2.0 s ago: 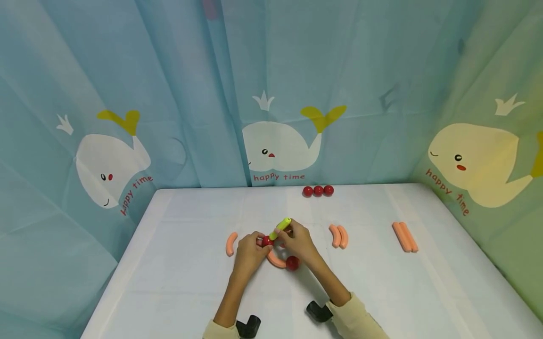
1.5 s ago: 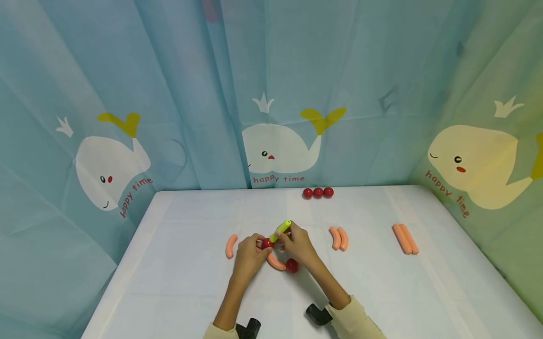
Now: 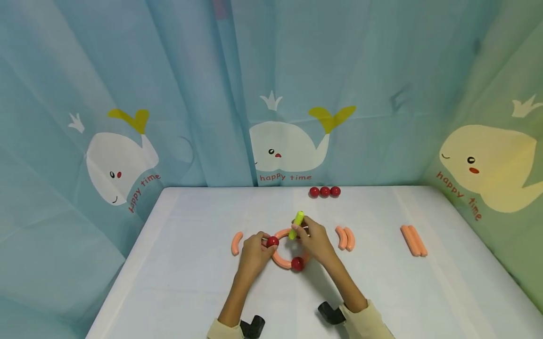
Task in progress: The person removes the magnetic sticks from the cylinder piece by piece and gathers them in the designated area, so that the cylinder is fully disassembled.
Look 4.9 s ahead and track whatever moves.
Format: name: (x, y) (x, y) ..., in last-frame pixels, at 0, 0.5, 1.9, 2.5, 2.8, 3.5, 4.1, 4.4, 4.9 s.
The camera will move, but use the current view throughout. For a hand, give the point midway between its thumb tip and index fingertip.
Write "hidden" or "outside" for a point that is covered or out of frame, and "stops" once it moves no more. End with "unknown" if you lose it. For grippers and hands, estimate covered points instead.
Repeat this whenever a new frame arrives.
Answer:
lime green straight magnetic stick: (297, 224) (348, 213) (425, 240) stops
left hand: (284, 243) (284, 242) (284, 242) (284, 242) (284, 241) (298, 259) (300, 266) stops
right hand: (304, 225) (358, 211) (438, 239) (438, 237) unknown

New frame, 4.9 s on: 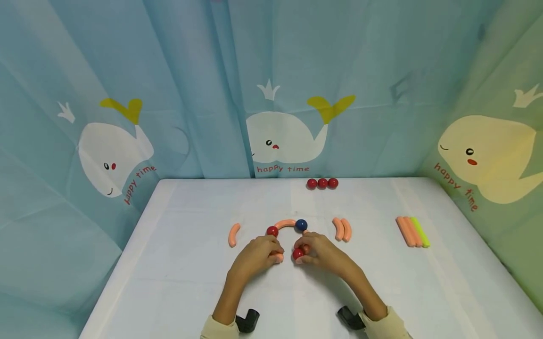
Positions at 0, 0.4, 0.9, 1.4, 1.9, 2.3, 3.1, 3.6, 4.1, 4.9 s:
red magnetic ball: (272, 232) (272, 232) (273, 232) (287, 233) (292, 236) stops
red magnetic ball: (299, 254) (299, 255) (297, 259) (287, 268) (282, 269) stops
blue magnetic ball: (301, 225) (300, 225) (303, 228) (314, 248) (315, 261) stops
peach curved magnetic stick: (277, 254) (274, 252) (273, 251) (275, 243) (277, 242) (277, 241) (277, 241) (277, 242) (261, 229) (214, 230)
peach curved magnetic stick: (286, 223) (286, 223) (286, 225) (302, 235) (307, 243) (303, 241) hidden hidden (307, 250) (310, 250)
peach curved magnetic stick: (306, 246) (308, 245) (308, 247) (306, 269) (301, 276) stops
left hand: (293, 257) (282, 248) (280, 249) (283, 245) (287, 244) (290, 244) (289, 243) (289, 243) (273, 231) (226, 232)
right hand: (307, 257) (309, 233) (308, 229) (318, 251) (319, 248) (303, 236) stops

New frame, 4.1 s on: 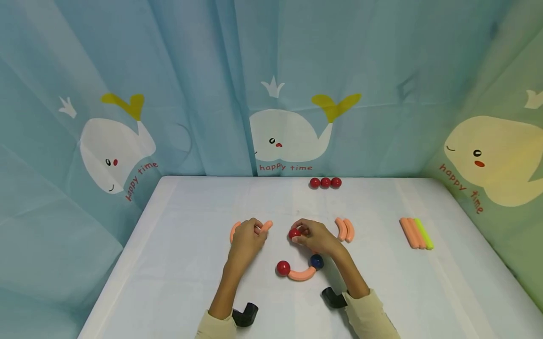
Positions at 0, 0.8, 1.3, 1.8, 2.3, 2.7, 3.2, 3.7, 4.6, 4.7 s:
red magnetic ball: (294, 234) (297, 234) (297, 235) (297, 235) (297, 236) (293, 237) (287, 243) stops
red magnetic ball: (283, 268) (283, 268) (283, 268) (283, 268) (283, 268) (284, 271) (290, 282) stops
peach curved magnetic stick: (263, 229) (216, 229) (225, 231) stops
peach curved magnetic stick: (302, 276) (302, 276) (302, 276) (302, 276) (302, 276) (303, 277) (310, 280) stops
left hand: (275, 230) (227, 231) (236, 230) (238, 228) (267, 225) (289, 239) (298, 242) stops
right hand: (303, 235) (305, 236) (305, 236) (305, 236) (312, 238) (315, 243) (309, 245) stops

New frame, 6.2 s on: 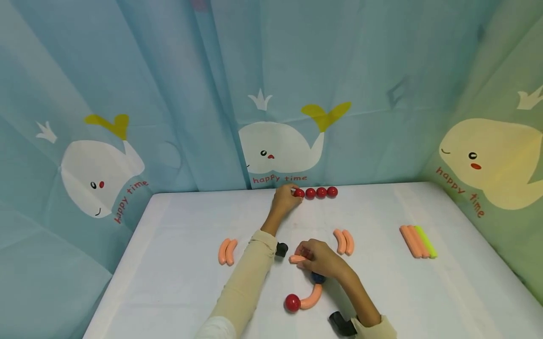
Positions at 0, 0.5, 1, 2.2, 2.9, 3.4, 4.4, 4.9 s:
red magnetic ball: (292, 303) (292, 303) (292, 303) (292, 304) (307, 293) (308, 290) stops
blue magnetic ball: (318, 277) (318, 277) (318, 277) (317, 274) (299, 255) stops
peach curved magnetic stick: (301, 260) (301, 260) (301, 260) (302, 263) (281, 259) stops
peach curved magnetic stick: (313, 299) (313, 299) (313, 299) (312, 299) (312, 277) (311, 272) stops
left hand: (310, 193) (309, 194) (310, 195) (305, 230) (292, 253) stops
right hand: (307, 261) (307, 261) (307, 261) (324, 278) (307, 257) (306, 254) stops

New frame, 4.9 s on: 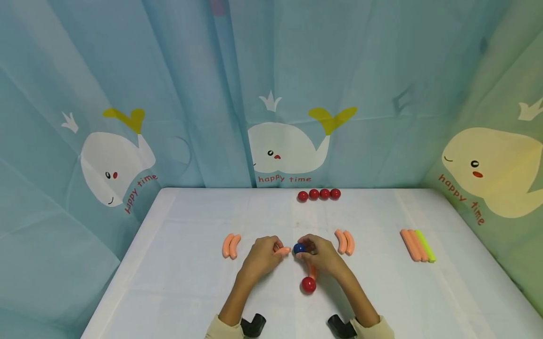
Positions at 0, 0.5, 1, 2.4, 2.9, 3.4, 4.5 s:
blue magnetic ball: (300, 250) (299, 250) (300, 249) (300, 250) (297, 252) (293, 253) (287, 251)
peach curved magnetic stick: (280, 252) (248, 236) (215, 239) hidden (219, 243) stops
left hand: (295, 251) (261, 237) (228, 240) (260, 230) (300, 248) (307, 253) (301, 252)
right hand: (309, 250) (309, 250) (309, 249) (311, 251) (318, 261) stops

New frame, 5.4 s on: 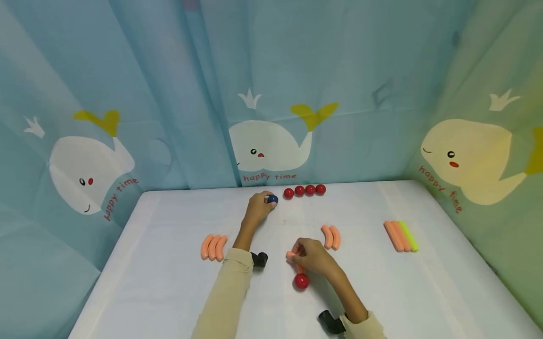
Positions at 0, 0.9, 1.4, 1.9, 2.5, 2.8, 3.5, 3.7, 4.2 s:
red magnetic ball: (301, 282) (299, 281) (299, 281) (299, 281) (299, 281) (298, 281) (276, 262) (276, 259) (275, 257)
left hand: (285, 199) (290, 191) (288, 192) (286, 193) (279, 197) (280, 213) (284, 245) (284, 248) (290, 256)

